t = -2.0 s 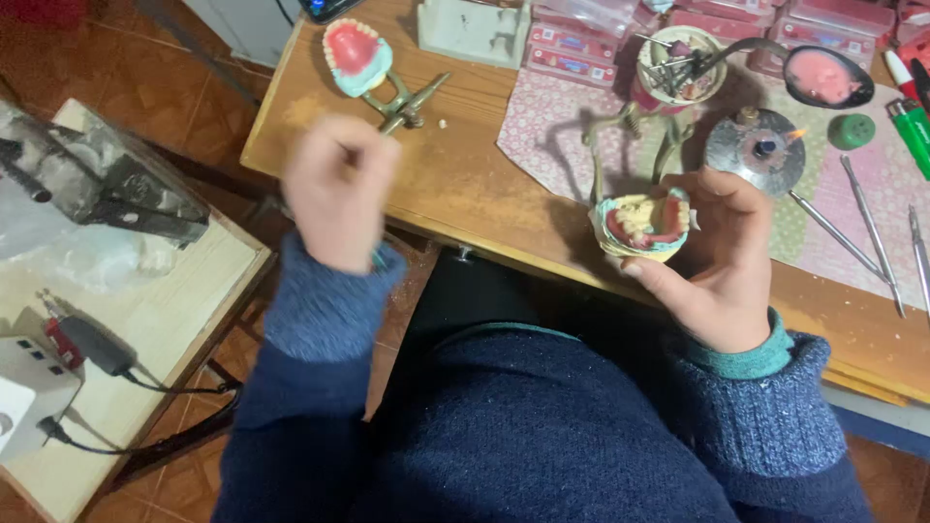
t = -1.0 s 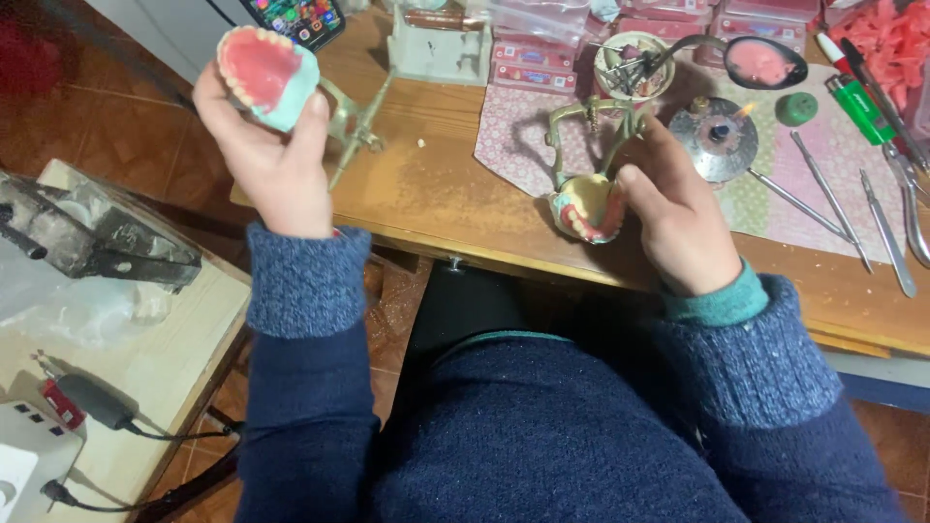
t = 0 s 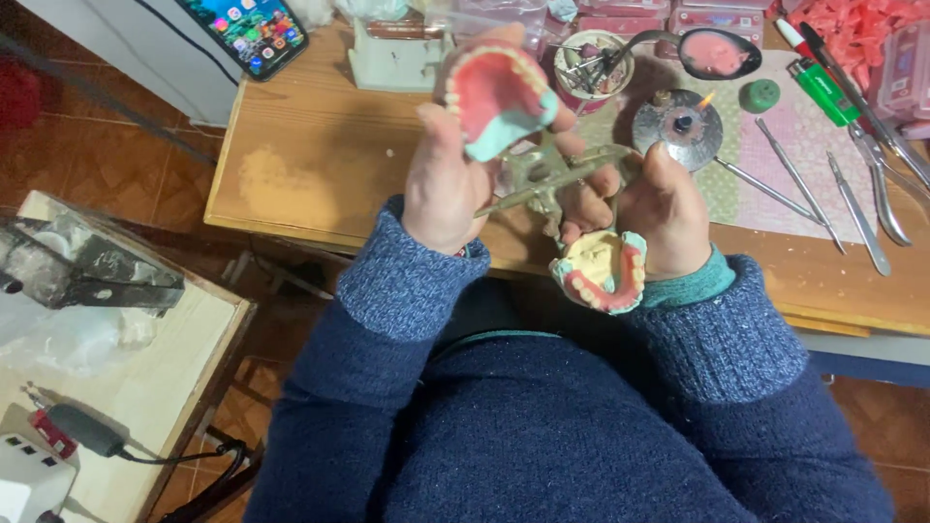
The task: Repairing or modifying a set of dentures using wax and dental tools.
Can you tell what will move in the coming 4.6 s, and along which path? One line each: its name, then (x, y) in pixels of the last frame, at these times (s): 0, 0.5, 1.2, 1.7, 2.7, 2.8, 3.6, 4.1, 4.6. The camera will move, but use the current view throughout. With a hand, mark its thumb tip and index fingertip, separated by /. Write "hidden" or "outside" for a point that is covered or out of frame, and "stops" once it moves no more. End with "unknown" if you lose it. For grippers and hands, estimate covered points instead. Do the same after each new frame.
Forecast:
upper denture cast on articulator arm: (498, 102) (563, 163) (574, 179) (631, 225) (591, 170) (598, 162) (601, 167) (608, 162) (620, 151)
lower denture cast on articulator base: (600, 272) (596, 291) (596, 297) (611, 309) (587, 225) (585, 216) (580, 223) (592, 218) (609, 216)
left hand: (427, 119)/(514, 50) (499, 194)/(594, 125) (542, 223)/(575, 127) (613, 302)/(637, 183) (551, 290)/(633, 116) (561, 290)/(647, 109) (579, 222)/(627, 135) (578, 241)/(633, 118) (575, 251)/(615, 111)
right hand: (665, 149)/(607, 200) (670, 170)/(572, 171) (640, 173)/(572, 201) (630, 179)/(592, 188) (605, 244)/(575, 155) (614, 236)/(575, 154) (594, 256)/(586, 153) (594, 250)/(603, 153) (656, 225)/(579, 153)

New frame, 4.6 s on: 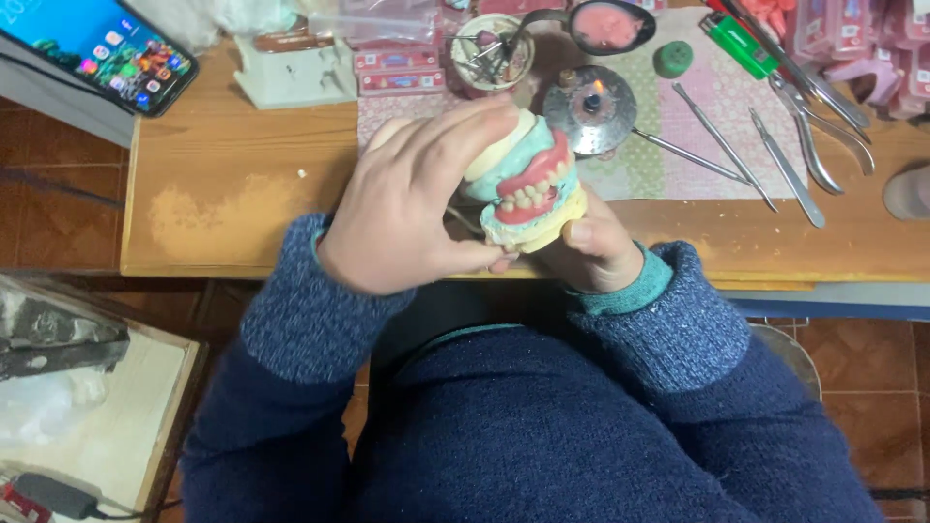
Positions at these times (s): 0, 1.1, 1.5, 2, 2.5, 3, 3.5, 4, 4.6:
upper denture cast on articulator arm: (520, 157) (504, 170) (491, 155) (488, 150) (491, 155) (491, 157) (491, 159) (460, 133) (184, 126)
lower denture cast on articulator base: (535, 216) (521, 223) (497, 208) (498, 207) (499, 209) (493, 213) (490, 216) (501, 192) (327, 154)
left hand: (505, 258)/(508, 111) (500, 225)/(501, 101) (483, 215)/(472, 99) (487, 208)/(468, 94) (489, 217)/(474, 101) (488, 219)/(473, 102) (488, 221)/(471, 103) (459, 187)/(434, 80) (146, 190)/(202, 130)
right hand: (575, 228)/(500, 146) (503, 260)/(525, 152) (516, 241)/(528, 189) (516, 231)/(521, 212) (520, 228)/(527, 210) (516, 228)/(516, 213) (526, 230)/(522, 218) (673, 180)/(703, 127) (417, 316)/(393, 229)

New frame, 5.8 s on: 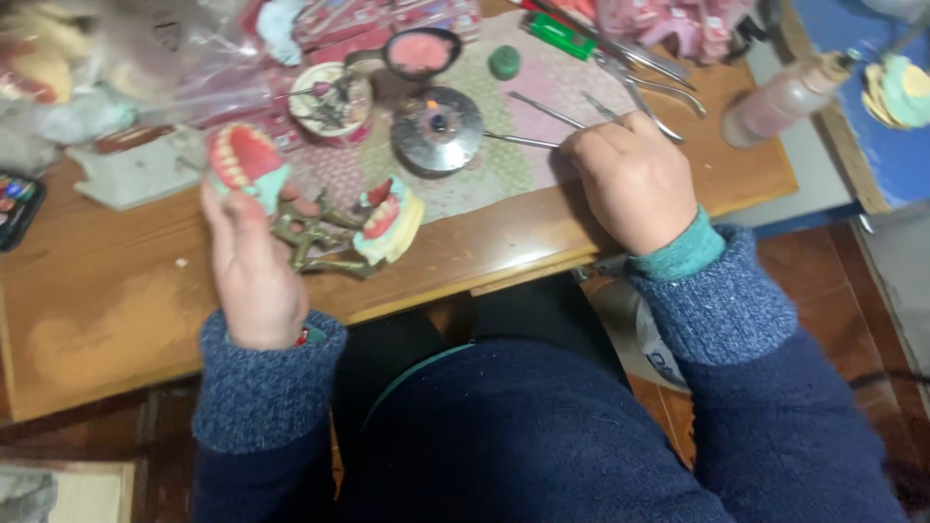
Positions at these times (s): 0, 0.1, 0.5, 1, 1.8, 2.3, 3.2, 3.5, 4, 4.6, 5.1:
upper denture cast on articulator arm: (247, 164) (260, 170) (284, 178) (301, 182) (299, 184) stops
lower denture cast on articulator base: (388, 221) (384, 219) (395, 222) (408, 214) stops
metal wax spatula: (530, 141) (530, 141) (579, 106) (520, 108) (516, 112) (526, 110) (519, 76) (515, 77) (521, 77) (532, 106) (531, 104)
left hand: (229, 193)/(236, 151) (245, 196)/(240, 149) (326, 219)/(272, 146) (344, 213)/(290, 151) (350, 220)/(273, 142) (350, 224)/(274, 145) stops
right hand: (579, 162)/(572, 157) (576, 158)/(566, 152) (593, 140)/(564, 112) (558, 100)/(534, 105) (566, 103)/(531, 106) (572, 103)/(537, 106) (566, 74)/(542, 72) (562, 76)/(538, 75) (582, 68)/(541, 72) (585, 86)/(548, 101) (582, 87)/(545, 102)

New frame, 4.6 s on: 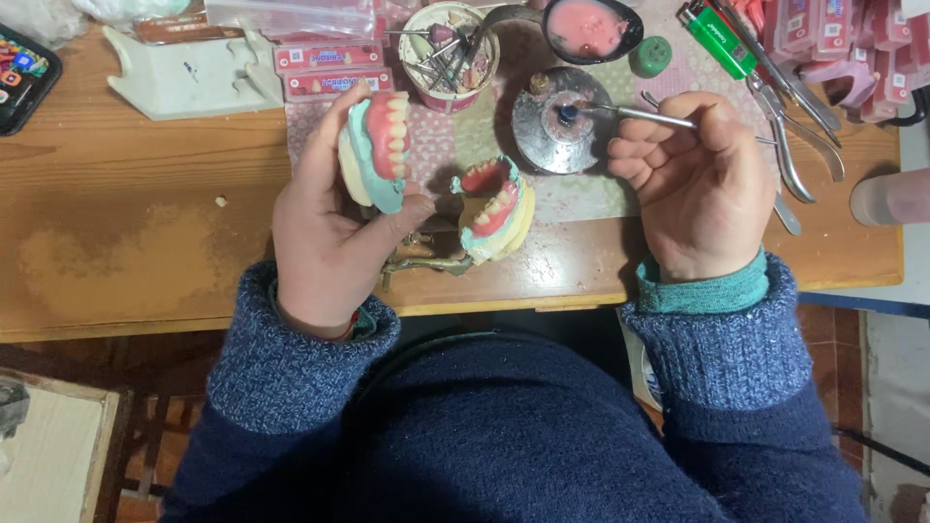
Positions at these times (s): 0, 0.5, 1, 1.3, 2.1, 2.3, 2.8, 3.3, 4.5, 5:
metal wax spatula: (674, 122) (678, 120) (649, 206) (619, 230) (601, 256) (596, 268) (600, 259) (599, 268) (575, 272) (565, 281)
right hand: (729, 109)/(677, 113) (727, 110)/(675, 114) (710, 191)/(661, 206) (652, 233)/(618, 226) (621, 274)/(597, 246) (605, 286)/(587, 259) (607, 273)/(592, 250) (617, 281)/(597, 255) (579, 299)/(563, 258) (561, 303)/(551, 268)

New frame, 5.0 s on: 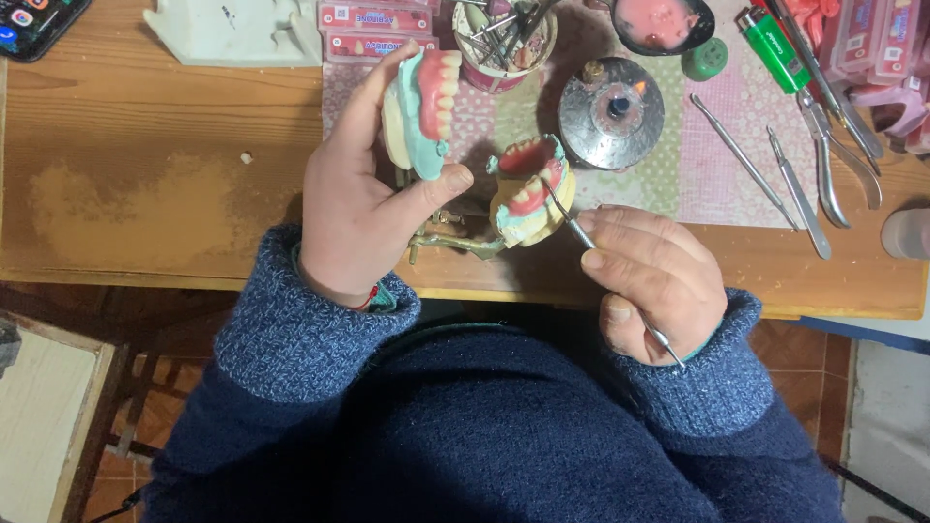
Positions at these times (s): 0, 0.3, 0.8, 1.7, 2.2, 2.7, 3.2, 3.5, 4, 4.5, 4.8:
upper denture cast on articulator arm: (423, 112) (422, 112) (421, 113) (424, 109) (434, 102) (456, 103) (528, 156) (530, 142) (481, 96) stops
lower denture cast on articulator base: (532, 190) (532, 191) (532, 191) (535, 188) (540, 183) (550, 191) (569, 237) (561, 245) (499, 230) stops
metal wax spatula: (612, 272) (616, 272) (613, 287) (638, 274) (826, 118) (866, 123) (701, 147) (735, 184) stops
left hand: (469, 179)/(409, 58) (470, 177)/(408, 61) (468, 177)/(408, 57) (466, 177)/(407, 58) (458, 169)/(408, 43) (464, 162)/(419, 47) (507, 195)/(503, 69) (497, 172)/(517, 51) (468, 127)/(482, 9) (115, 89)/(111, 144) (164, 161)/(118, 120)
right hand: (605, 293)/(595, 257) (609, 296)/(598, 255) (604, 300)/(593, 262) (627, 296)/(610, 261) (851, 123)/(802, 105) (870, 113)/(843, 88) (709, 170)/(712, 159) (665, 191)/(674, 184) (639, 204)/(657, 199) (583, 291)/(597, 295) (408, 319)/(375, 316)

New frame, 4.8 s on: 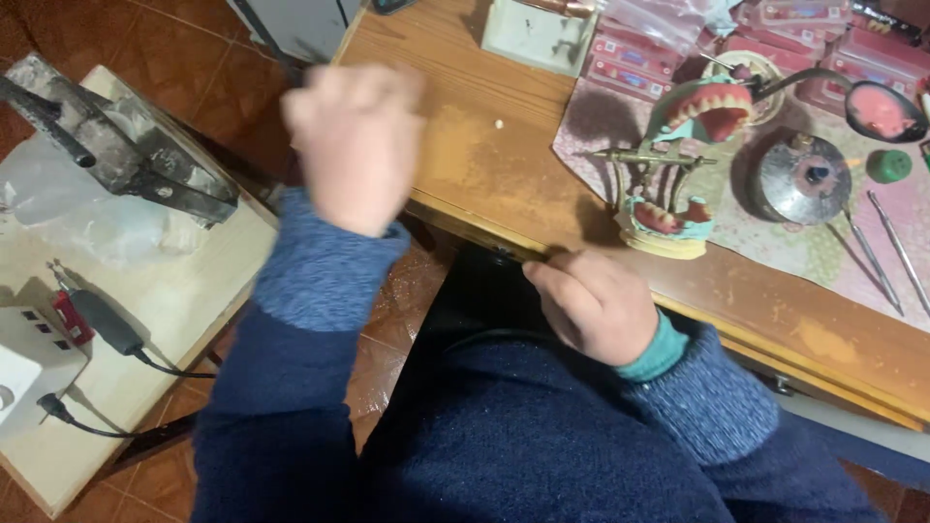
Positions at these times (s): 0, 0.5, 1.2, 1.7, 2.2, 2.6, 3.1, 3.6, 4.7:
small white denture tooth: (498, 123) (500, 145) (503, 176) (510, 177) (516, 179) (517, 179) (477, 145) hidden hidden
left hand: (414, 113)/(406, 75) (490, 125)/(487, 125) (492, 174)/(493, 163) (491, 182)/(505, 171) (507, 181)/(506, 170) (505, 181)/(507, 168) (468, 147)/(461, 146) (468, 124)/(464, 123) (628, 152)/(702, 24)
right hand: (544, 284)/(531, 263) (510, 246)/(510, 229) (512, 181)/(500, 182) (506, 191)/(495, 191) (523, 187)/(513, 188) (528, 184)/(518, 184) (537, 187)/(531, 196) (629, 276)/(614, 290) (881, 259)/(915, 252)

